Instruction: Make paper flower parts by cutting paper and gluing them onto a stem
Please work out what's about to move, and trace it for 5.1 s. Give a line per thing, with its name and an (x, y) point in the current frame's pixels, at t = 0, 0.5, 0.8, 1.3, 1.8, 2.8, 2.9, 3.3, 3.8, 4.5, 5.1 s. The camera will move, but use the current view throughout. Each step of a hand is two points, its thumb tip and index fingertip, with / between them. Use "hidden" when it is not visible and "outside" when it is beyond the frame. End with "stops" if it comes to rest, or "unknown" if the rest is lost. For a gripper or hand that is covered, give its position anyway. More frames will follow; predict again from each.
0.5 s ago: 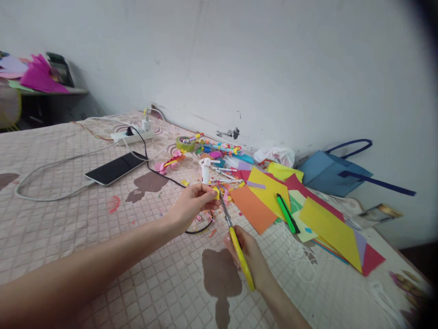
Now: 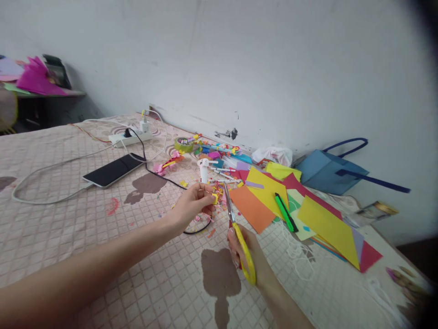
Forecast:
right hand: (225, 230)/(232, 243) (230, 226)/(233, 242) (228, 228)/(228, 242) (221, 235)/(230, 244) (220, 237)/(231, 244) (220, 237)/(233, 245) (220, 236)/(232, 244) (220, 237)/(233, 245) (223, 235)/(232, 246) stops

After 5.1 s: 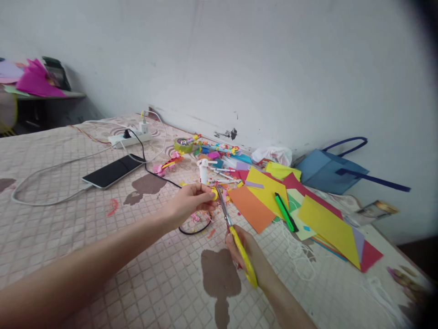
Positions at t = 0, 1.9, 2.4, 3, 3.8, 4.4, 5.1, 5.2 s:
yellow-handled scissors: (232, 229) (233, 227) (248, 216) (246, 218) (234, 226) stops
small yellow paper piece: (215, 195) (215, 196) (226, 218) (229, 235) (216, 193) stops
left hand: (219, 195)/(213, 198) (219, 196)/(213, 198) (229, 217)/(225, 215) (231, 233)/(228, 227) (217, 192)/(212, 195) stops
right hand: (223, 233)/(231, 245) (224, 232)/(232, 244) (236, 224)/(237, 232) (232, 229)/(236, 229) (224, 233)/(233, 243) (222, 236)/(232, 244) stops

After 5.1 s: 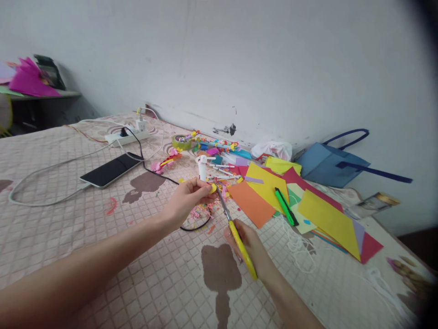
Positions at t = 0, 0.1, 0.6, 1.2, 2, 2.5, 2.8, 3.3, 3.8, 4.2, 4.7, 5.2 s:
yellow-handled scissors: (231, 223) (231, 223) (244, 213) (246, 213) (231, 224) stops
small yellow paper piece: (213, 188) (213, 188) (224, 226) (228, 221) (214, 187) (213, 187) (213, 187) (213, 187) (212, 186) stops
left hand: (214, 187)/(209, 191) (214, 188)/(209, 191) (229, 224)/(223, 226) (232, 223)/(222, 225) (216, 189)/(211, 192) (215, 189)/(210, 193) (215, 189)/(211, 194) (215, 190)/(211, 194) (213, 188)/(209, 192) (213, 186)/(209, 191) stops
right hand: (221, 233)/(232, 240) (221, 233)/(232, 240) (230, 223)/(235, 228) (230, 223)/(237, 224) (222, 230)/(229, 238) (221, 231)/(229, 238) (221, 232)/(229, 238) stops

